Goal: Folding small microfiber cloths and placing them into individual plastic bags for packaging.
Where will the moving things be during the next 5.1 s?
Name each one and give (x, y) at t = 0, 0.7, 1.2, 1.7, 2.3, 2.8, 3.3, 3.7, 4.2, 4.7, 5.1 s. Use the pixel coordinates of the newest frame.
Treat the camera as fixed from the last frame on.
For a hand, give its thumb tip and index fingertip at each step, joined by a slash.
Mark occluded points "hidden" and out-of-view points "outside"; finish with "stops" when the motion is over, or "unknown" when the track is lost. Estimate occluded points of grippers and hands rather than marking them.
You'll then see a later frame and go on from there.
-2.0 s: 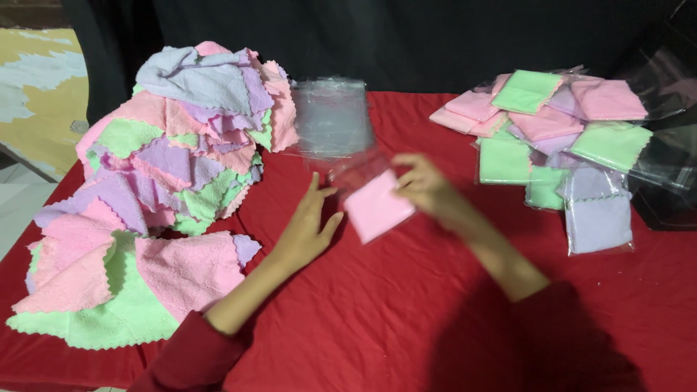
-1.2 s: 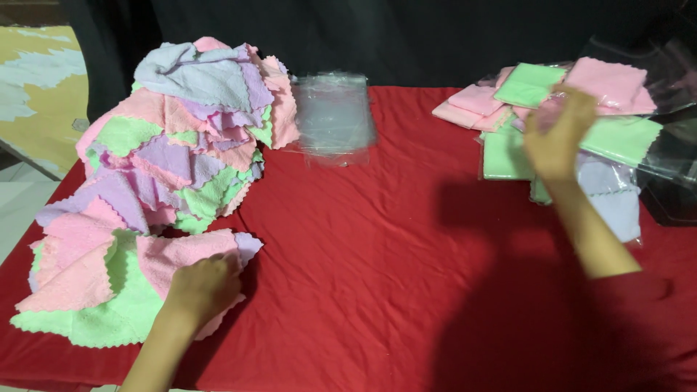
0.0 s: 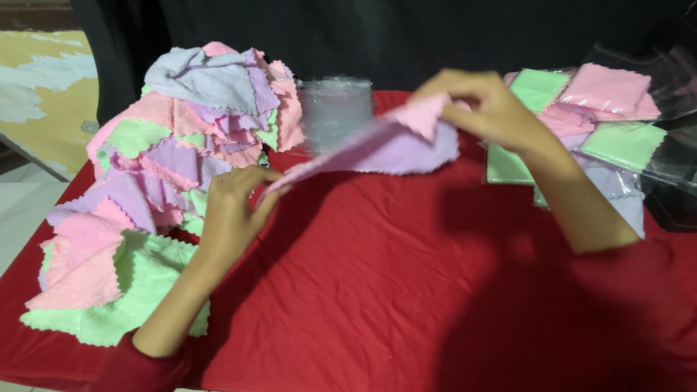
pink and purple cloth: (376, 147) (367, 261) (365, 247) (369, 238) (369, 238) (375, 239) (388, 235) (389, 235) (391, 239) (365, 227) (362, 229)
left hand: (287, 193)/(288, 185) (321, 249)/(320, 248) (306, 212)/(304, 201) (369, 230)/(357, 202) (307, 254)/(289, 222) (322, 256)/(320, 253) (364, 227)/(361, 222) (370, 248)/(366, 208) (383, 259)/(371, 211) (342, 202)/(353, 204) (342, 212)/(337, 206)
right hand: (428, 109)/(417, 107) (435, 227)/(427, 230) (431, 209)/(435, 206) (366, 234)/(366, 203) (424, 234)/(438, 201) (398, 218)/(387, 209) (376, 240)/(373, 226) (376, 259)/(376, 232) (437, 273)/(456, 273) (350, 259)/(343, 254) (331, 272)/(331, 262)

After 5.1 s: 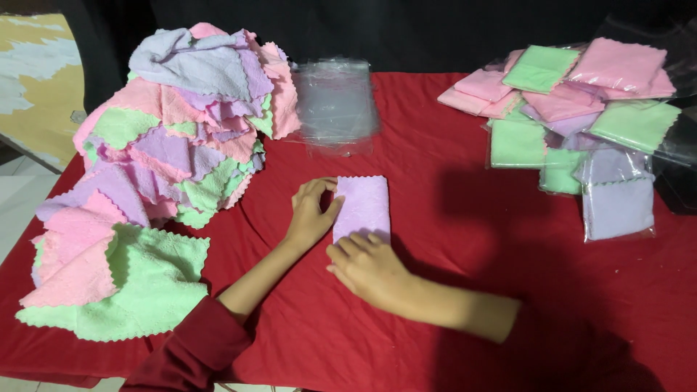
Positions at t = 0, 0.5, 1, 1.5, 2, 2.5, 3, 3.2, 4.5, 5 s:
pink and purple cloth: (363, 218) (363, 228) (363, 228) (363, 228) (364, 235) (362, 220) (362, 220) (362, 220) (380, 214) (380, 214)
left hand: (341, 200)/(337, 194) (353, 218)/(352, 191) (356, 222)/(350, 190) (346, 279)/(342, 258) (339, 259)/(337, 263) (348, 211)/(346, 215) (346, 212)/(335, 197) (349, 210)/(340, 200) (392, 230)/(374, 189) (344, 155)/(337, 124)
right hand: (332, 263)/(331, 252) (358, 218)/(361, 188) (364, 269)/(368, 203) (401, 284)/(382, 230) (385, 272)/(369, 252) (373, 212)/(368, 210) (384, 215)/(387, 192) (382, 207)/(385, 196) (387, 232)/(387, 191) (398, 214)/(406, 177)

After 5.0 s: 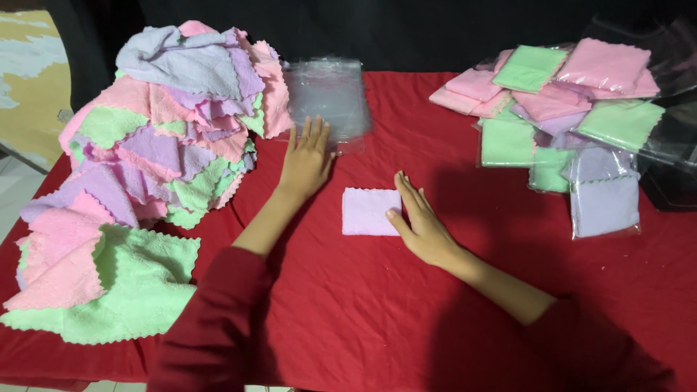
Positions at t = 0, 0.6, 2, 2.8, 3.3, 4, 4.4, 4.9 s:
pink and purple cloth: (371, 212) (371, 212) (367, 208) (406, 147) (388, 164) (373, 182) (379, 197) (383, 215)
clear plastic bag: (327, 109) (370, 146) (370, 234) (373, 246) (374, 246) (367, 252) (360, 252) (364, 259)
left hand: (334, 155)/(327, 124) (354, 174)/(354, 171) (354, 210)/(372, 213) (368, 227)/(377, 229) (370, 227)/(379, 230) (365, 222)/(372, 213) (362, 217)/(372, 210) (365, 222)/(379, 214)
right hand: (388, 214)/(396, 176) (411, 136)/(398, 154) (375, 199)/(368, 182) (411, 154)/(428, 91) (395, 167)/(402, 113) (375, 185)/(383, 143) (369, 198)/(375, 149) (374, 221)/(364, 175)

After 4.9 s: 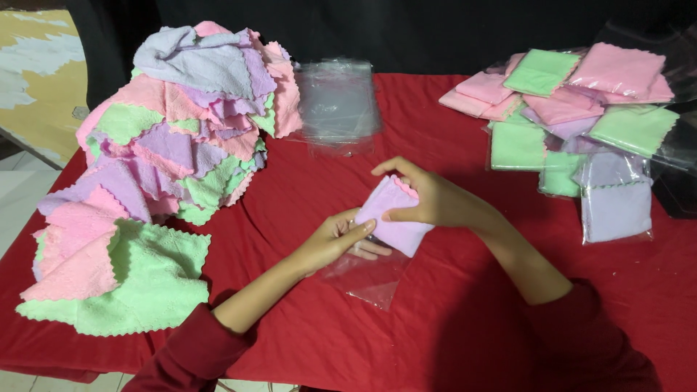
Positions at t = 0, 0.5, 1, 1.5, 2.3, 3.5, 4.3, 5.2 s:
pink and purple cloth: (394, 216) (386, 227) (380, 234) (377, 238) (377, 262) (380, 245) (370, 250) (566, 183)
clear plastic bag: (375, 259) (380, 264) (379, 261) (377, 253) (376, 247) (378, 231) (367, 232) (564, 168)
left hand: (376, 222)/(389, 214) (377, 228)/(388, 215) (378, 243)/(382, 220) (379, 233)/(381, 207) (371, 223)/(380, 192) (376, 240)/(366, 205) (312, 186)/(304, 172) (207, 88)/(209, 90)
right hand: (386, 221)/(376, 175) (379, 217)/(370, 176) (379, 214)/(377, 207) (377, 200)/(386, 219) (372, 218)/(356, 198) (379, 237)/(380, 203) (389, 241)/(400, 194) (465, 173)/(466, 177)

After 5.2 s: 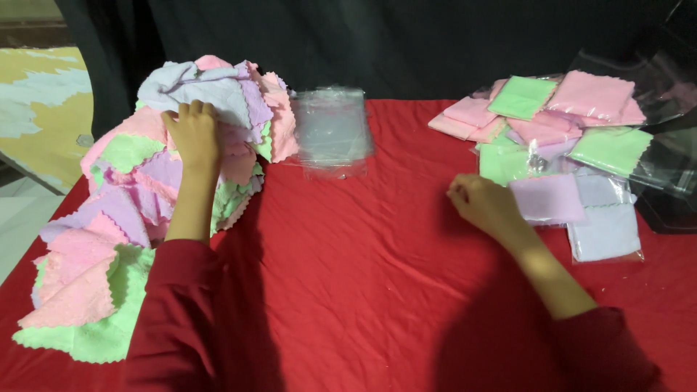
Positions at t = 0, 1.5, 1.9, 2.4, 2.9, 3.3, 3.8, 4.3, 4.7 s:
pale blue and green cloth: (196, 93) (344, 181) (349, 258) (350, 262) (350, 262) (350, 262) (372, 261) stops
left hand: (206, 117)/(208, 119) (288, 201)/(288, 196) (290, 300)/(291, 301) (354, 254)/(341, 220) (311, 254)/(294, 222) (274, 290)/(257, 290) (350, 285)/(341, 284) (356, 265)/(346, 260) (339, 220)/(332, 211)
right hand: (453, 193)/(454, 197) (426, 189)/(426, 187) (425, 294)/(424, 295) (350, 266)/(350, 230) (397, 250)/(408, 216) (434, 237)/(439, 208) (421, 265)/(414, 238) (400, 272)/(392, 258) (344, 312)/(346, 299)

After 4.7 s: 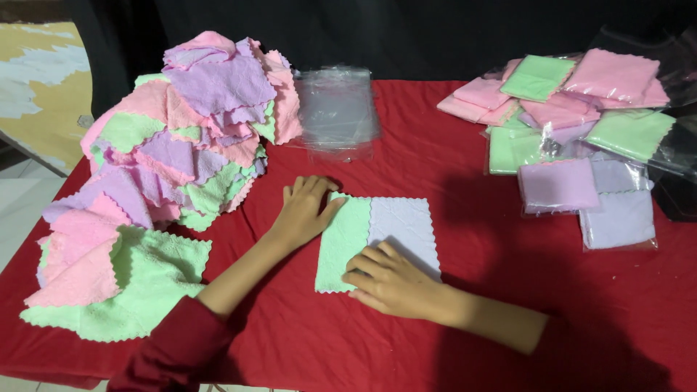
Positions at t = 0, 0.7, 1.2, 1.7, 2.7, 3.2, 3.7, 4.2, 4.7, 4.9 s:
pale blue and green cloth: (377, 245) (376, 244) (373, 243) (349, 237) (346, 243) (346, 243) (346, 243) (377, 266) (381, 252) (381, 254)
left hand: (343, 201)/(336, 192) (343, 203)/(336, 188) (365, 253)/(350, 204) (325, 198)/(335, 204) (339, 229)/(336, 199) (343, 233)/(336, 199) (330, 291)/(325, 275) (354, 309)/(352, 298) (361, 238)/(358, 242) (365, 240)/(355, 232)
right hand: (347, 293)/(349, 281) (351, 296)/(349, 281) (436, 267)/(425, 272) (334, 278)/(329, 274) (343, 243)/(348, 201) (356, 292)/(360, 221) (388, 299)/(365, 254) (402, 292)/(377, 287) (390, 238)/(384, 241) (393, 241)/(396, 237)

